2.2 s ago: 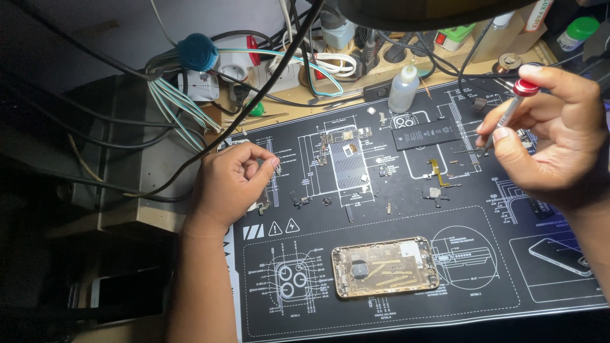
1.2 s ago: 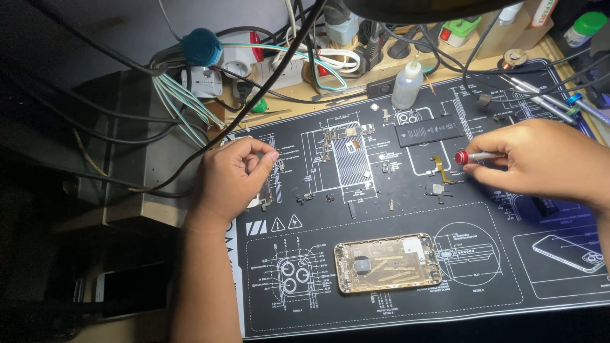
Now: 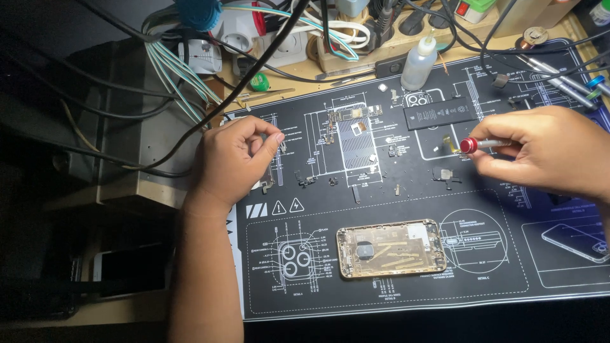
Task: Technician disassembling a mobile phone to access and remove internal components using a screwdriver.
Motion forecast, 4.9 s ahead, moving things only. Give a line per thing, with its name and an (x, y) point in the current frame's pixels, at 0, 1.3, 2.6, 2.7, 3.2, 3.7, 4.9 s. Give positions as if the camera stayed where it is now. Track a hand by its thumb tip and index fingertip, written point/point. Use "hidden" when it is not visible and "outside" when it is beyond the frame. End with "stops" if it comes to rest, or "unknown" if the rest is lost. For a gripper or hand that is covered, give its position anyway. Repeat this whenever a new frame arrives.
silver precision screwdriver with red cap: (488, 144) (489, 160) (445, 197) (442, 199) (428, 214) (425, 218) (407, 246)
yellow and black flex cable: (450, 146) (436, 145) (353, 208) (355, 212) (352, 249) (351, 259) (355, 251)
left hand: (277, 136)/(272, 140) (306, 143)/(310, 135) (365, 194)/(362, 197) (361, 194)/(358, 199) (354, 235)/(347, 242) (357, 244)/(350, 247) (344, 208)/(345, 220)
right hand: (478, 158)/(473, 151) (467, 165)/(461, 157) (428, 211)/(420, 207) (426, 213)/(418, 207) (423, 224)/(412, 219) (421, 226)/(410, 221) (403, 244)/(392, 228)

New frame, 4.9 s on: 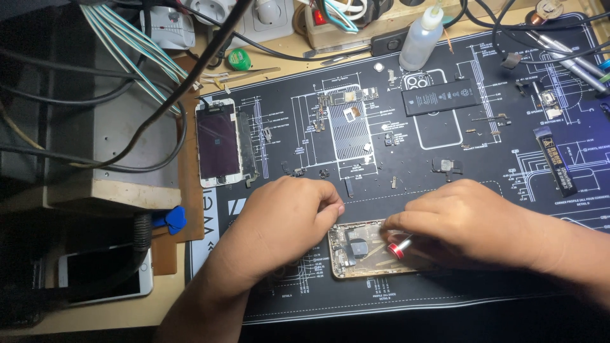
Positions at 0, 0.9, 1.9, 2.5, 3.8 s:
silver precision screwdriver with red cap: (405, 245) (482, 167) (534, 100) (506, 122) (440, 179)
left hand: (337, 205)/(338, 217) (335, 205)/(331, 213) (328, 218)/(328, 221) (329, 221)/(328, 225) (348, 236)/(343, 237)
right hand: (400, 243)/(389, 225) (453, 168)/(450, 155) (506, 102)/(507, 111) (501, 135)/(506, 140) (434, 192)/(437, 189)

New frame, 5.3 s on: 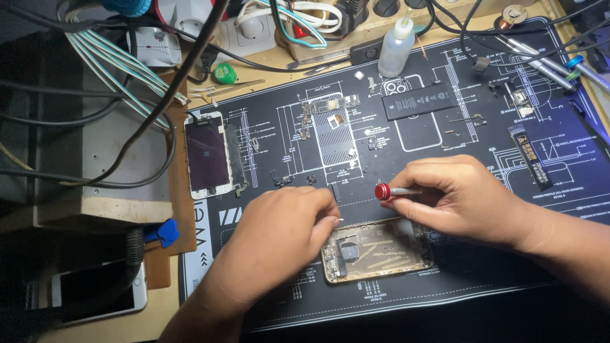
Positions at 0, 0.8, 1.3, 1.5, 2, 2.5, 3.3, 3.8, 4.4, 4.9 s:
silver precision screwdriver with red cap: (401, 191) (376, 239) (369, 230) (363, 232) (357, 231) (356, 228) (365, 224) (452, 210) (379, 216) (378, 222)
left hand: (331, 216)/(328, 223) (326, 232)/(322, 248) (335, 233)/(328, 245) (340, 230)/(329, 244) (331, 228)/(330, 238) (323, 226)/(330, 236) (332, 218)/(328, 228) (332, 216)/(332, 225) (337, 227)/(336, 231) (339, 228)/(335, 231)
right hand: (391, 205)/(387, 197) (372, 237)/(363, 228) (363, 230)/(362, 220) (361, 232)/(358, 226) (356, 232)/(360, 229) (359, 231)/(363, 226) (370, 223)/(362, 216) (430, 210)/(408, 209) (380, 217)/(402, 216) (387, 219)/(397, 216)

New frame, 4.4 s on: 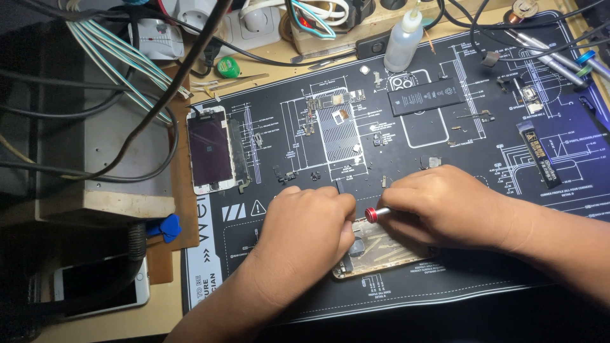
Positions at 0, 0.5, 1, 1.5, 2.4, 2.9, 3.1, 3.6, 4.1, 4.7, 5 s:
silver precision screwdriver with red cap: (383, 212) (382, 218) (374, 230) (372, 227) (369, 220) (363, 224) (364, 223) (366, 223) (362, 221) (363, 219) (377, 226)
left hand: (340, 223)/(340, 227) (343, 224)/(339, 227) (335, 238)/(328, 242) (341, 233)/(332, 236) (339, 228)/(324, 229) (339, 229)/(328, 226) (339, 231)/(331, 225) (342, 224)/(331, 225) (341, 222)/(331, 226) (336, 218)/(335, 223) (335, 216)/(336, 223)
right hand: (385, 214)/(407, 212) (391, 216)/(401, 213) (369, 232)/(368, 225) (370, 228)/(366, 226) (364, 222)/(369, 222) (367, 220)/(374, 223) (368, 222)/(371, 221) (370, 223)/(367, 221) (372, 221)/(372, 219) (367, 221)/(372, 221) (378, 229)/(374, 216)

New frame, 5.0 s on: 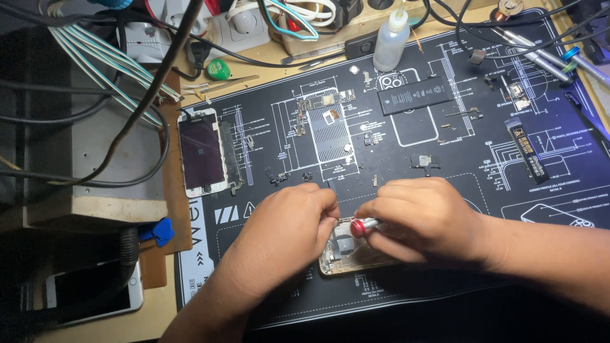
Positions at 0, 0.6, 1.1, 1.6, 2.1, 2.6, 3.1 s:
silver precision screwdriver with red cap: (369, 225) (549, 95) (506, 49) (490, 56) (489, 59) (475, 67) (451, 75)
right hand: (370, 228)/(366, 215) (609, 58)/(543, 69) (474, 77)/outside (476, 78)/(504, 6) (471, 83)/(505, 12) (462, 91)/(487, 25) (442, 95)/(458, 37)

